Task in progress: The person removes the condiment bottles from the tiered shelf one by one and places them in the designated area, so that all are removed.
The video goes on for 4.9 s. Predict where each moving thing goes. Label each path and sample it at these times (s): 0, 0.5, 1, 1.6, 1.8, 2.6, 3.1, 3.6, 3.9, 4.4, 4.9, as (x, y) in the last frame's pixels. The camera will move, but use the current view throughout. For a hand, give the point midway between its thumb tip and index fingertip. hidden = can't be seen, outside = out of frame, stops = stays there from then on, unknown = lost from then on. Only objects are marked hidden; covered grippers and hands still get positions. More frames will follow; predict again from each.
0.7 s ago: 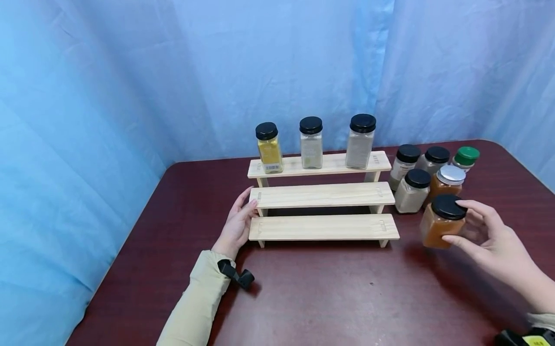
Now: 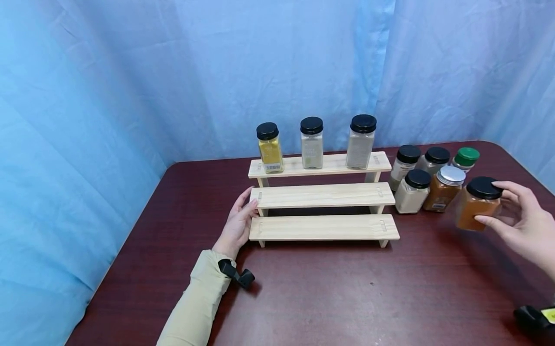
black-lidded jar of orange-brown spice: (478, 204) (484, 197) (480, 194) (483, 192) (483, 190) stops
right hand: (488, 200) (493, 187) (486, 186) (490, 184) (491, 183) (491, 180) (492, 178) (505, 169) (509, 161) (465, 172) (430, 173)

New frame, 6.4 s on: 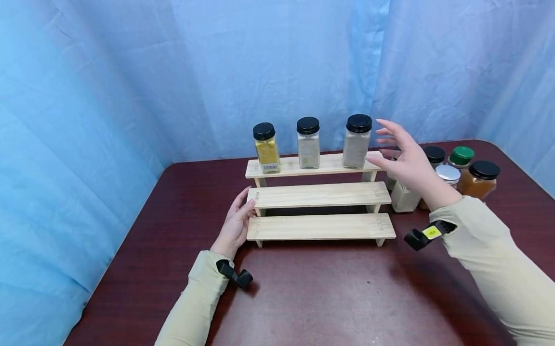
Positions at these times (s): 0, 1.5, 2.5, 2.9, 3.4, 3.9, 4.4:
black-lidded jar of gray powder: (356, 142) (356, 142) (359, 143) (359, 148) (365, 149) (381, 160) (393, 179)
right hand: (375, 138) (365, 135) (369, 139) (368, 145) (374, 145) (391, 156) (404, 175)

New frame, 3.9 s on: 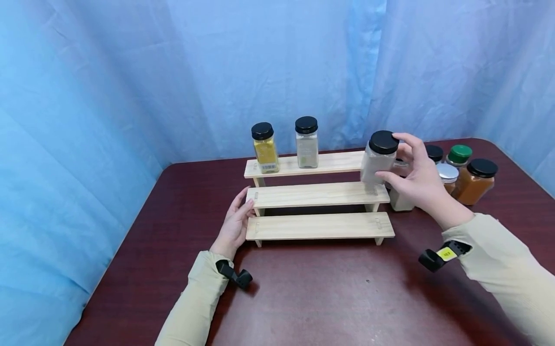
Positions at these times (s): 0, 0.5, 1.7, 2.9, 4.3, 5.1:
black-lidded jar of gray powder: (379, 160) (391, 178) (422, 219) (422, 219) (432, 209) (432, 209)
right hand: (389, 155) (402, 174) (430, 215) (435, 215) (444, 194) (392, 182)

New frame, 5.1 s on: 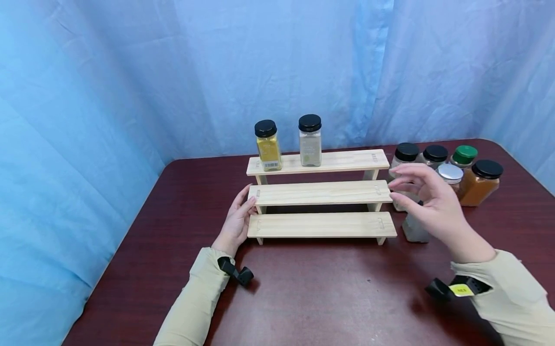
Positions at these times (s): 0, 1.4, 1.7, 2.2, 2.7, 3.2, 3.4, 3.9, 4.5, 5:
black-lidded jar of off-white powder: (310, 140) (310, 140) (310, 140) (310, 140) (309, 141) (310, 141) (310, 141) (310, 143) (312, 143) (314, 151)
right hand: (396, 182) (333, 141) (324, 136) (314, 133) (313, 136) (314, 136) (314, 136) (315, 139) (316, 139) (321, 146)

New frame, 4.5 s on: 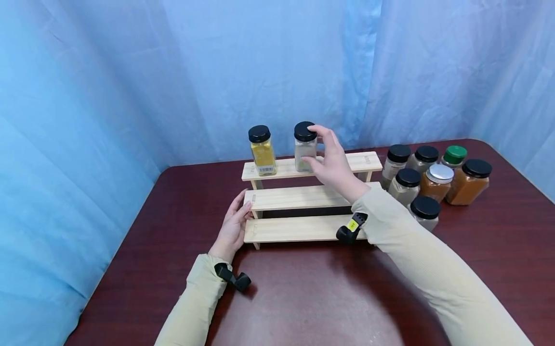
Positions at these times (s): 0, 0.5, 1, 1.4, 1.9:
black-lidded jar of off-white powder: (305, 147) (307, 154) (316, 168) (331, 175) (356, 181)
right hand: (310, 143) (315, 150) (326, 164) (342, 173) (368, 177)

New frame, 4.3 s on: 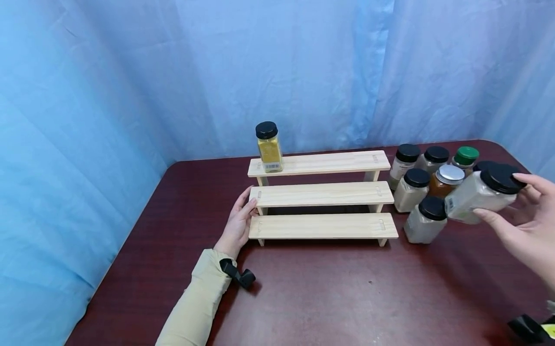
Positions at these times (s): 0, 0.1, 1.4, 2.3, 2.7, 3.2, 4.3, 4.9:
black-lidded jar of off-white powder: (483, 194) (489, 195) (463, 219) (462, 216) (462, 216) (462, 216) (455, 221) (455, 221)
right hand: (495, 186) (499, 189) (470, 214) (472, 213) (472, 212) (468, 210) (480, 186) (425, 187)

